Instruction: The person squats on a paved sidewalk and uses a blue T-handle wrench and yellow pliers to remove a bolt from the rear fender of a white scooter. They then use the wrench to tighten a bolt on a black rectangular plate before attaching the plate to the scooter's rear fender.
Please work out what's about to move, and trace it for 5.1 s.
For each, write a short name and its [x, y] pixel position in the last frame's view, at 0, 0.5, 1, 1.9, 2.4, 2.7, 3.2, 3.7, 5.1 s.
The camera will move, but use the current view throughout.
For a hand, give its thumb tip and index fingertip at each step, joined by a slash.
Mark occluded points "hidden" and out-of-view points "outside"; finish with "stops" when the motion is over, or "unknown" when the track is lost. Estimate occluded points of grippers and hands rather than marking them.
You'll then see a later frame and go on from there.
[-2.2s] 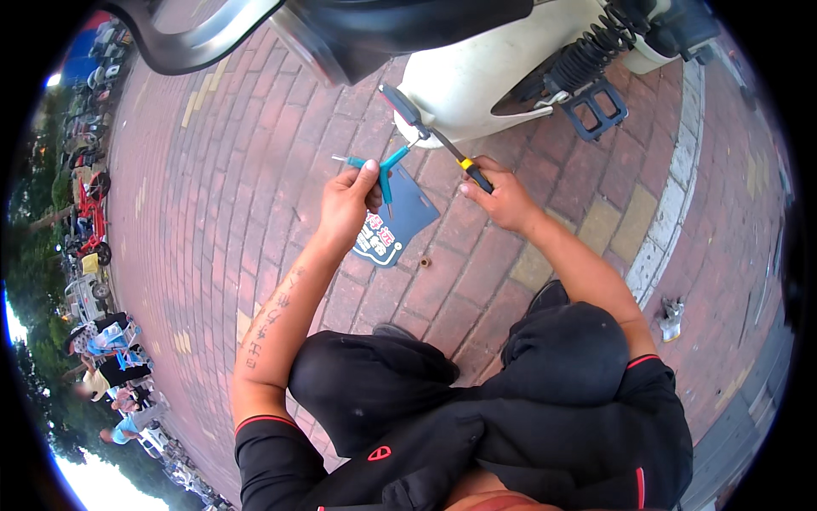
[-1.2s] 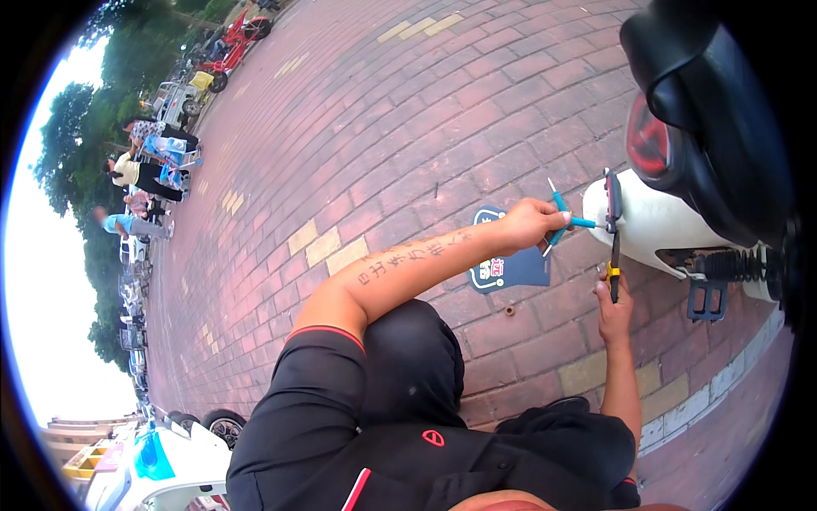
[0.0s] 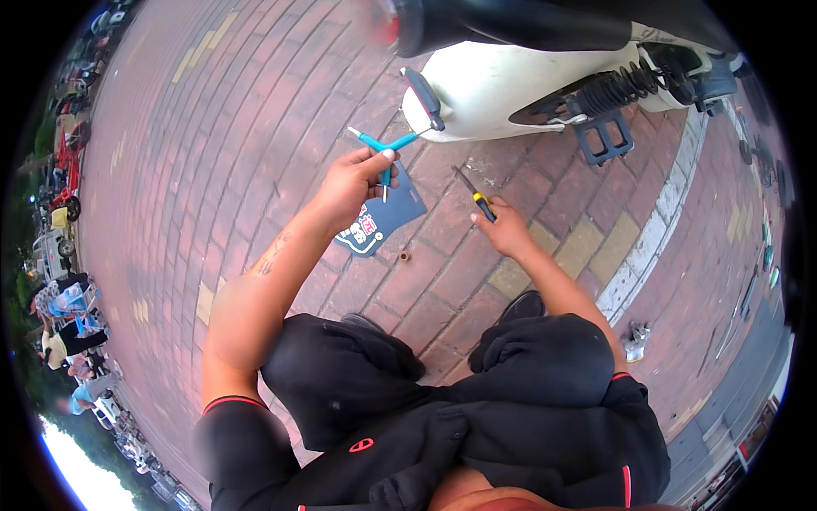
blue Y-shaped wrench: [386, 149] [371, 158] [413, 232] [413, 231] [413, 231] [413, 231] [419, 229] [358, 165] [106, 161]
yellow-handled pliers: [477, 195] [490, 209] [498, 220] [498, 212] [500, 111] [495, 132] [489, 144] [472, 154] [147, 117]
small metal bolt: [430, 129] [419, 133] [448, 225] [445, 227] [445, 227] [445, 227] [447, 224] [347, 138] hidden
left hand: [388, 151]/[395, 161] [375, 160]/[383, 166] [420, 234]/[418, 242] [414, 209]/[412, 209] [404, 96]/[410, 92] [413, 191]/[414, 182] [415, 232]/[416, 221] [377, 176]/[381, 163] [108, 173]/[125, 162]
right hand: [474, 217]/[484, 216] [492, 229]/[501, 217] [498, 237]/[507, 227] [498, 232]/[500, 226] [510, 138]/[504, 145] [504, 155]/[493, 158] [499, 171]/[486, 169] [479, 187]/[472, 180] [117, 149]/[138, 139]

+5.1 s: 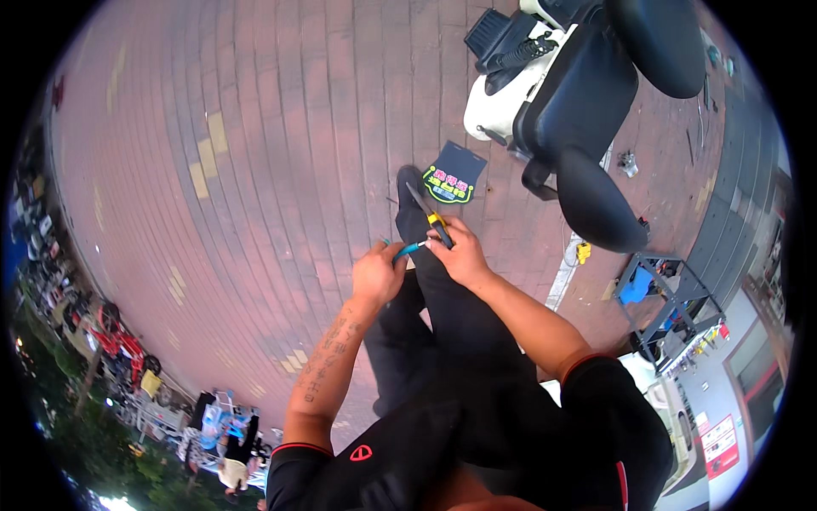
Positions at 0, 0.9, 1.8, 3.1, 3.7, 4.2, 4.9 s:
blue Y-shaped wrench: [403, 252] [363, 134] [407, 125] [412, 127] [412, 127] [412, 127] [448, 152]
yellow-handled pliers: [433, 218] [432, 172] [432, 138] [463, 116] [470, 115] [464, 104] [461, 98]
left hand: [404, 256]/[403, 245] [363, 136]/[364, 133] [406, 125]/[409, 121] [453, 117]/[452, 112] [458, 113]/[461, 107] [449, 111]/[449, 105] [443, 107]/[448, 98]
right hand: [433, 239]/[436, 228] [425, 180]/[433, 180] [419, 140]/[420, 139] [498, 141]/[481, 135] [497, 140]/[479, 136] [413, 132]/[419, 136] [444, 152]/[445, 151]

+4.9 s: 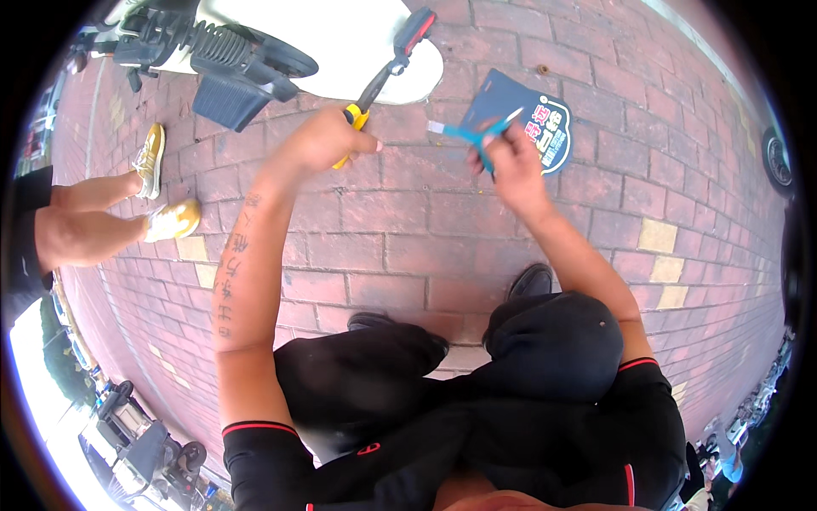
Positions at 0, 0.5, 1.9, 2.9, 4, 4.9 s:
blue Y-shaped wrench: [479, 138] [463, 94] [457, 100] [458, 98] [463, 92] [468, 91]
yellow-handled pliers: [356, 114] [359, 116] [359, 111] [364, 106] [366, 106] [375, 106]
right hand: [478, 145]/[478, 142] [472, 90]/[464, 94] [474, 108]/[452, 87] [463, 106]/[454, 103] [479, 106]/[485, 96] [493, 112]/[494, 120]

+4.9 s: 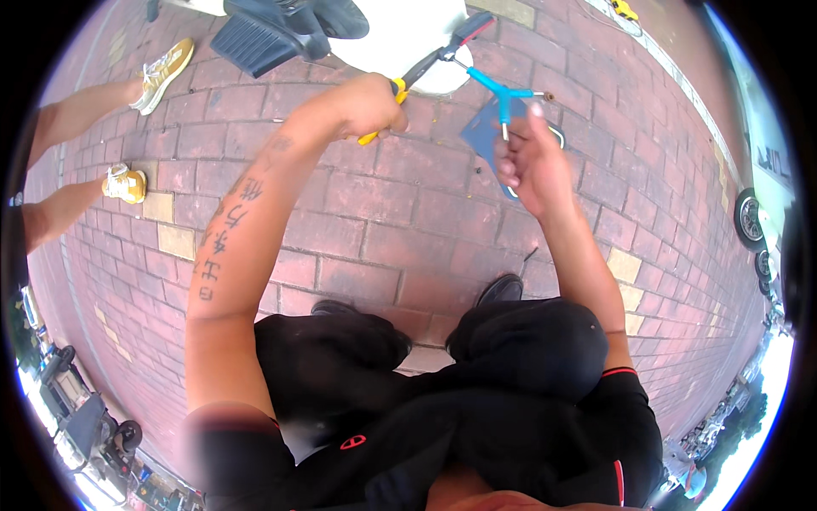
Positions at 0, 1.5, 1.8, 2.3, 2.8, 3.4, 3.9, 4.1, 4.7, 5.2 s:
blue Y-shaped wrench: [504, 93] [508, 89] [509, 100] [457, 196] [446, 205] stops
right hand: [514, 118]/[511, 126] [498, 100]/[490, 76] [522, 105]/[499, 83] [448, 190]/[460, 187] [450, 54]/[444, 75] [441, 60]/[448, 67] [437, 59]/[445, 68] [443, 63]/[454, 60] stops

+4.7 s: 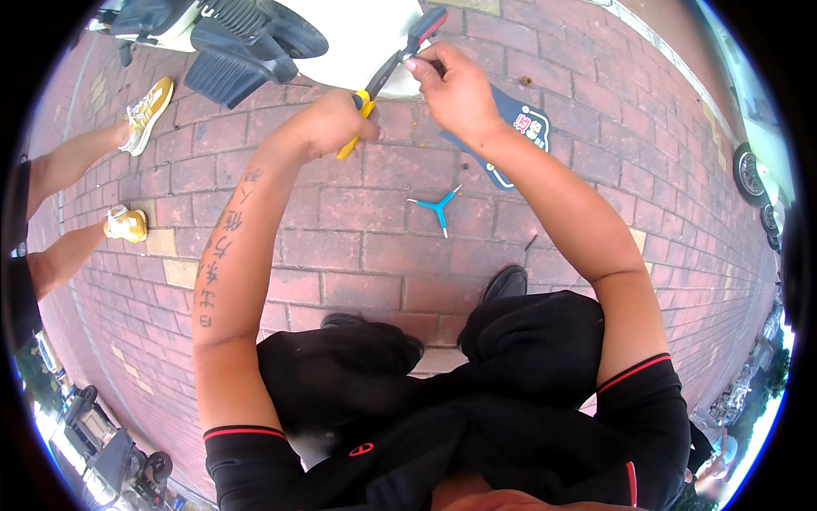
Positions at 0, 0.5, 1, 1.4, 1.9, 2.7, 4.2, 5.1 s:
yellow-handled pliers: [364, 101] [365, 101] [365, 102] [367, 107] [364, 172] [374, 182] hidden [369, 189]
black printed mud flap plate: [502, 137] [502, 137] [502, 137] [502, 137] [502, 137] [502, 137] [509, 106] [440, 76]
small metal bolt: [408, 57] [411, 59] [417, 62] [457, 100] [449, 168] [442, 181] hidden [468, 164]
left hand: [379, 137]/[365, 130] [376, 137]/[364, 130] [379, 138]/[365, 131] [382, 140]/[370, 134] [373, 200]/[363, 195] [374, 182]/[364, 169] [472, 112]/[460, 105] [402, 64]/[388, 59]
right hand: [411, 65]/[420, 65] [415, 67]/[421, 61] [420, 71]/[426, 65] [459, 106]/[458, 104] [447, 174]/[450, 172] [447, 187]/[449, 179] [512, 78]/[521, 60] [446, 22]/[437, 23]

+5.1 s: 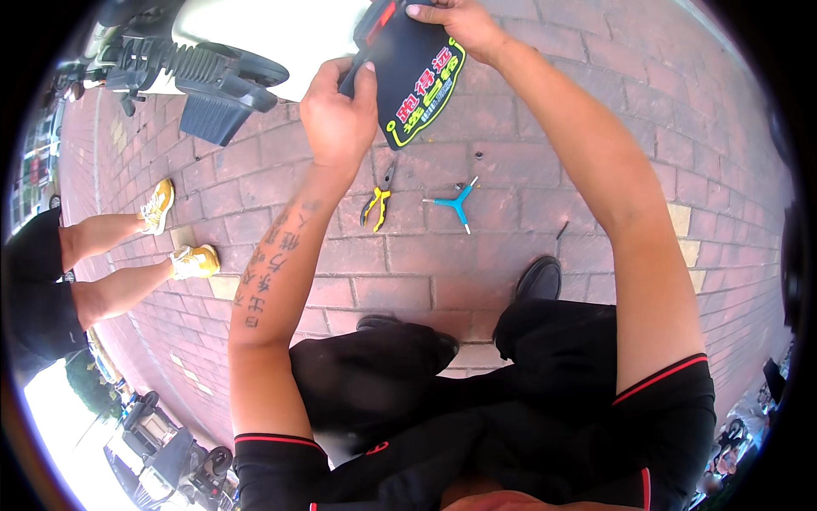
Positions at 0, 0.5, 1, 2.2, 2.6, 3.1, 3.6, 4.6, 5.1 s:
black printed mud flap plate: [408, 73] [417, 80] [428, 80] [408, 87] [403, 97] [396, 108] [391, 108] [381, 111] [354, 124]
small metal bolt: [479, 155] [479, 155] [479, 155] [450, 123] [369, 80] [365, 80] [364, 83] [357, 84] [351, 88]
left hand: [368, 69]/[356, 67] [359, 70]/[345, 66] [356, 71]/[344, 68] [359, 80]/[344, 84] [360, 82]/[348, 83] [358, 87]/[347, 84] [359, 89]/[346, 85] [362, 88]/[352, 90] [333, 77]/[350, 84]
right hand: [412, 9]/[406, 12] [403, 10]/[402, 13] [398, 10]/[392, 4] [455, 128]/[445, 121] [375, 79]/[367, 71] [373, 76]/[364, 72] [374, 79]/[363, 75] [371, 79]/[370, 76] [373, 81]/[378, 76]

